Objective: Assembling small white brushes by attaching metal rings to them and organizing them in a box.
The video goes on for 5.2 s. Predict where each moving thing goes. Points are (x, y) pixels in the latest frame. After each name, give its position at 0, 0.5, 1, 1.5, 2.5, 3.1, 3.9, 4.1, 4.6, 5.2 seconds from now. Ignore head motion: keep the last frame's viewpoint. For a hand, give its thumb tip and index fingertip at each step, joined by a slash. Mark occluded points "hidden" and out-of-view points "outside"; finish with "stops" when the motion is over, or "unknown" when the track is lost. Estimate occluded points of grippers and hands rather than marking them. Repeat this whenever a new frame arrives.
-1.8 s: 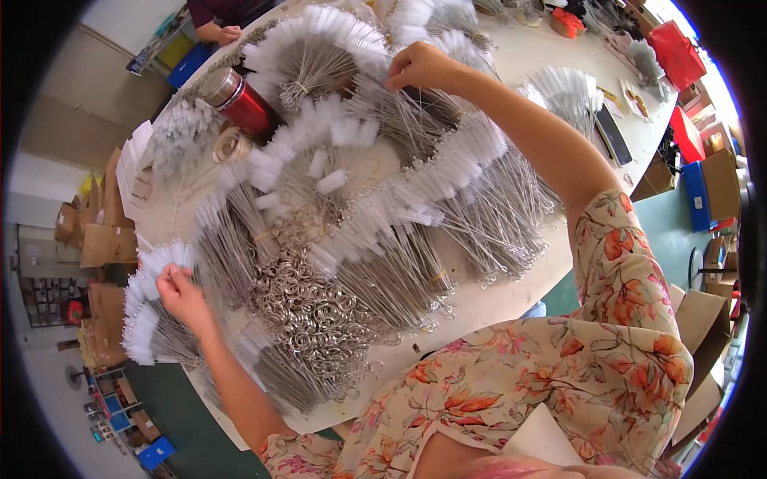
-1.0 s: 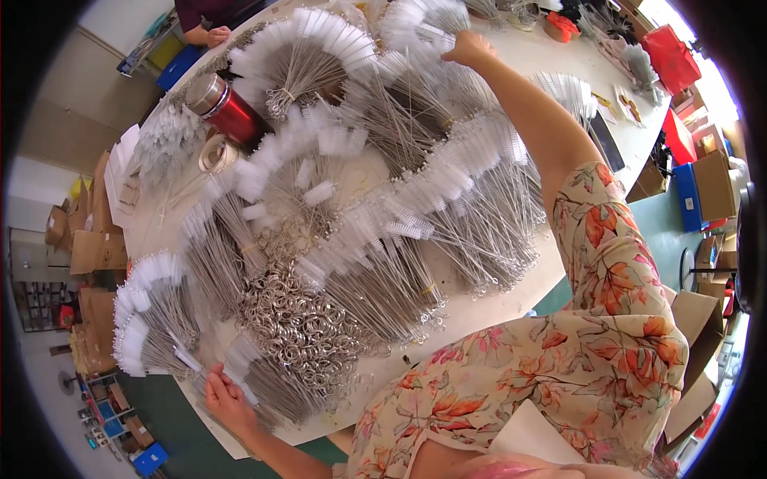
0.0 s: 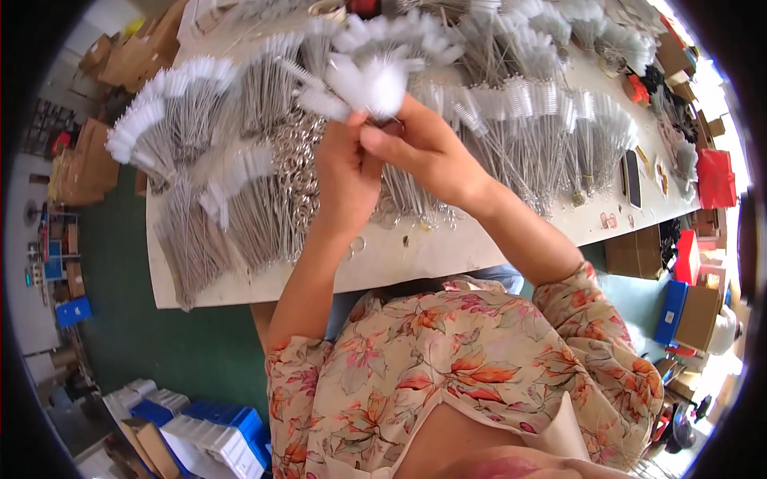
bunch of white wire brushes: (366, 102) (438, 183) (457, 277) (448, 214) (405, 227) (402, 226) (417, 247) stops
metal ring: hidden hidden hidden (330, 195) (341, 241) (335, 228) (352, 262) stops
left hand: (380, 128)/(374, 109) (379, 225)/(344, 186) (406, 273)/(392, 256) (331, 182)/(326, 184) (336, 248)/(333, 220) (325, 235)/(324, 207) (186, 250)/(180, 253) (178, 247)/(174, 249) (173, 238)/(172, 234) (253, 194)/(247, 198)
right hand: (369, 133)/(354, 127) (418, 168)/(408, 181) (418, 271)/(418, 276) (400, 209)/(398, 207) (362, 259)/(355, 251) (353, 237)/(352, 235) (391, 172)/(387, 164) (390, 128)/(390, 125) (455, 88)/(448, 90) (498, 113)/(501, 112)

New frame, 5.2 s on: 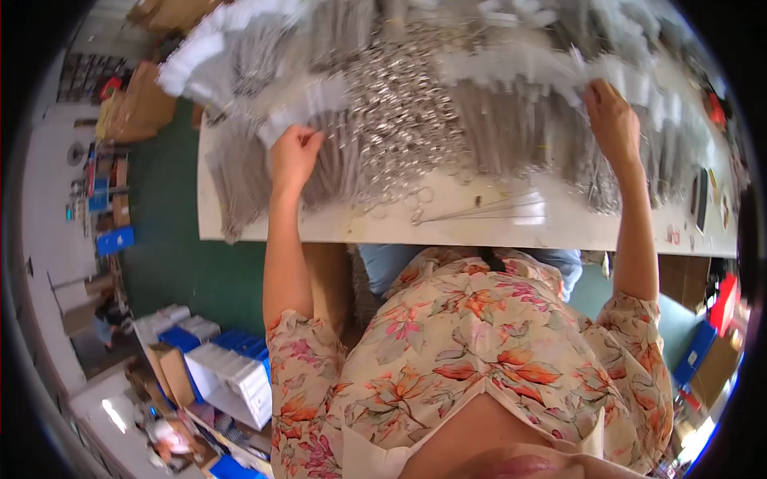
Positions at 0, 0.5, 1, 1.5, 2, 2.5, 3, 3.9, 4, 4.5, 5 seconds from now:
bunch of white wire brushes: (489, 211) (489, 211) (489, 211) (489, 211) (489, 211) (483, 210) (478, 209) (494, 200) (488, 191) (444, 206) (424, 196)
metal ring: (417, 217) (417, 217) (417, 217) hidden hidden hidden (414, 209) (453, 184) (467, 178) (431, 158) (394, 184)
bunch of thin white wire brushes: (584, 72) (711, 123) (715, 118) (437, 132) (486, 138) (524, 248) (564, 234) (531, 210) (530, 200) (493, 214) (450, 194)
left hand: (317, 132)/(310, 136) (240, 132)/(239, 123) (313, 122)/(331, 119) (467, 122)/(468, 109) (457, 177)/(402, 101) (478, 239)/(468, 214) (408, 213)/(403, 216) (434, 192)/(442, 159) (449, 183)/(457, 147) (415, 151)/(424, 114) (381, 168)/(387, 155)
right hand: (589, 90)/(591, 90) (713, 117)/(709, 114) (710, 118)/(708, 120) (504, 113)/(478, 93) (495, 133)/(480, 143) (483, 222)/(476, 234) (517, 236)/(515, 230) (493, 187)/(483, 190) (496, 172)/(480, 172) (457, 177)/(449, 166) (424, 180)/(415, 170)

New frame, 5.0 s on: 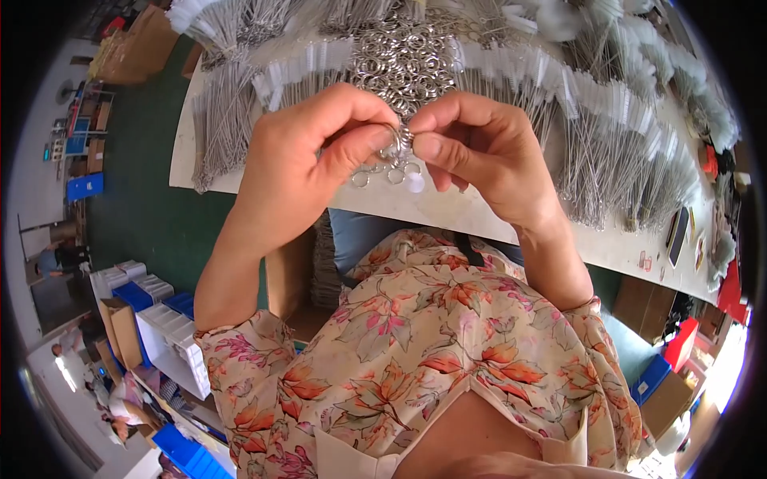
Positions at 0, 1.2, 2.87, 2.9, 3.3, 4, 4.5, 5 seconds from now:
bunch of white wire brushes: (411, 171) (255, 290) hidden hidden hidden hidden hidden hidden
metal ring: (391, 141) (213, 252) hidden hidden hidden hidden hidden hidden
bunch of thin white wire brushes: (449, 168) (246, 283) hidden hidden hidden hidden hidden hidden
bunch of white wire brushes: hidden hidden outside outside outside (273, 7) (309, 22) (502, 29)
left hand: (377, 124)/(386, 111) (239, 276)/(242, 270) outside outside outside (273, 26)/(284, 24) (306, 47)/(321, 54) (499, 63)/(505, 54)
right hand: (423, 145)/(414, 135) (349, 215)/(353, 222) (494, 6)/(499, 8) (490, 5)/(495, 7) outside (659, 66)/(659, 74) (683, 56)/(679, 59) (513, 51)/(492, 34)

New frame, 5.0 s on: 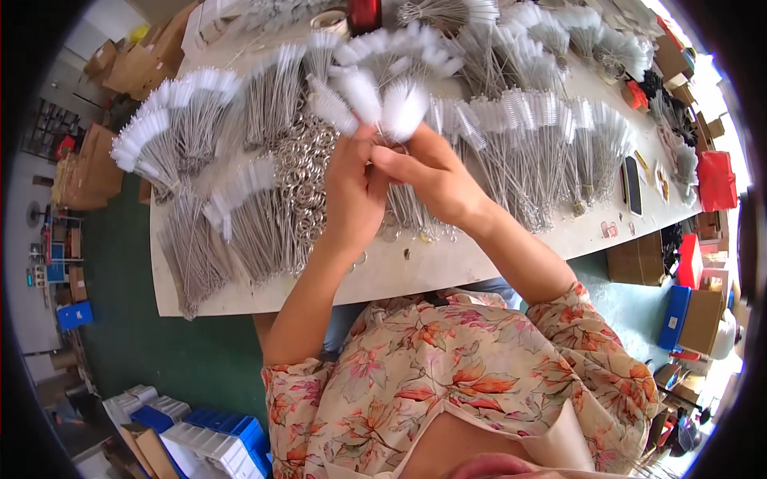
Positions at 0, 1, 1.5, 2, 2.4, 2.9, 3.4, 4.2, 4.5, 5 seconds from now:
bunch of white wire brushes: (374, 120) (464, 301) (483, 254) (435, 255) (469, 235) (424, 253) (412, 251) stops
metal ring: (357, 256) (357, 256) (363, 251) (374, 248) (380, 260) (377, 249) (369, 243) (370, 237) (377, 242) (365, 230)
left hand: (384, 147)/(386, 136) (415, 296)/(413, 282) (364, 257)/(360, 251) (362, 244)/(364, 229) (374, 261)/(379, 246) (374, 257)/(363, 224) (363, 249)/(362, 219) (366, 248)/(361, 215) (371, 252)/(367, 221) (358, 238)/(355, 205)
right hand: (383, 142)/(366, 130) (426, 292)/(421, 295) (433, 257)/(433, 253) (388, 279)/(381, 270) (404, 274)/(395, 271) (400, 238)/(386, 245) (385, 241)/(381, 246) (385, 242)/(383, 245) (394, 248)/(393, 253) (390, 240)/(387, 237)

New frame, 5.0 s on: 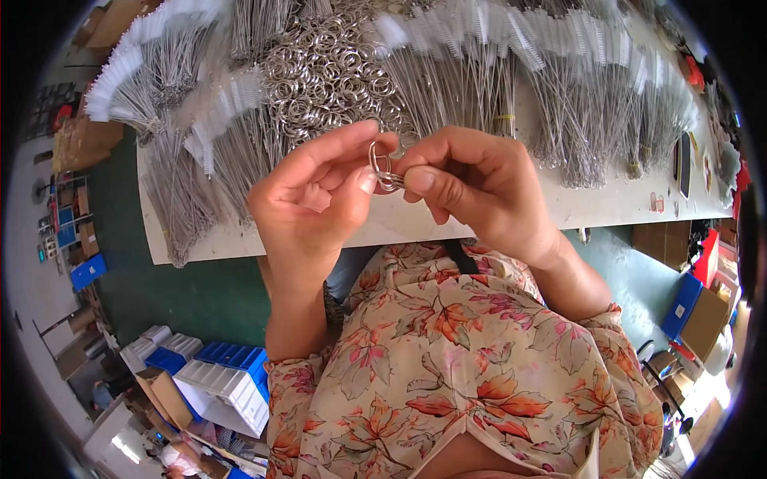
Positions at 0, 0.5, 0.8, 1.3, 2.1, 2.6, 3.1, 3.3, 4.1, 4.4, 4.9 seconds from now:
bunch of white wire brushes: (443, 198) (432, 208) (429, 205) (482, 209) (461, 196) stops
metal ring: (378, 159) (369, 165) (357, 171) (397, 198) (383, 213) (383, 213) (383, 213) (383, 213) (383, 213) (383, 213) hidden
bunch of thin white wire brushes: hidden hidden hidden hidden hidden (426, 52) outside (537, 78) (668, 86) (670, 90) (549, 10)
left hand: (366, 171)/(363, 120) (364, 181)/(361, 133) (349, 183)/(340, 137) (316, 193)/(310, 168) (167, 193)/(163, 196) (133, 197)/(135, 194) (236, 158)/(233, 161) (235, 155)/(233, 156) (210, 172)/(210, 175) (217, 152)/(217, 140) (357, 93)/(375, 86)
right hand: (416, 178)/(411, 172) (398, 174)/(391, 184) (392, 187)/(391, 189) (427, 207)/(416, 199) (452, 79)/(451, 74) (432, 66)/(442, 61) (583, 14)/(567, 12) (534, 84)/(546, 84) (663, 89)/(662, 88) (666, 92)/(668, 90) outside

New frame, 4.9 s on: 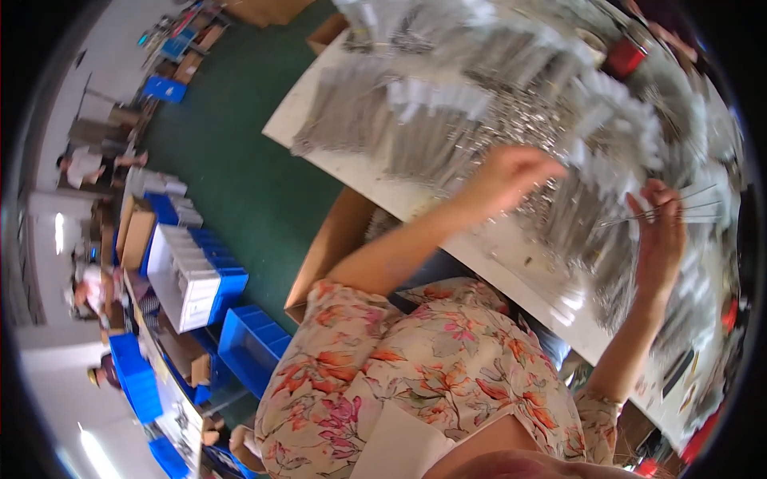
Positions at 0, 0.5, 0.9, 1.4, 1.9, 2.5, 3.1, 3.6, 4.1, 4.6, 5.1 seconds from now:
bunch of white wire brushes: (533, 273) (533, 273) (533, 273) (531, 278) (530, 282) (557, 291) (554, 267) (554, 261) (553, 265) (553, 268) (545, 266)
metal ring: hidden hidden hidden hidden (490, 240) (540, 250) (569, 244) (583, 229) (581, 232) (585, 239) (581, 231)
bunch of thin white wire brushes: (665, 210) (588, 233) (579, 271) (564, 311) (594, 350) (552, 300) (593, 279) (590, 272) (591, 270) (584, 277) (580, 277)
left hand: (549, 173)/(557, 178) (580, 230)/(592, 209) (585, 229)/(583, 117) (539, 293)/(550, 272) (481, 241)/(476, 236) (524, 237)/(539, 237) (547, 243)/(571, 218) (556, 234)/(574, 196) (557, 230)/(571, 209) (559, 231)/(581, 220) (554, 230)/(571, 212)
right hand: (672, 203)/(657, 194) (605, 211)/(587, 199) (576, 239)/(569, 234) (555, 286)/(544, 292) (577, 325)/(577, 317) (534, 266)/(530, 259) (587, 250)/(576, 239) (587, 243)/(574, 234) (584, 239)/(575, 235) (573, 246)/(562, 247) (572, 248)/(560, 248)

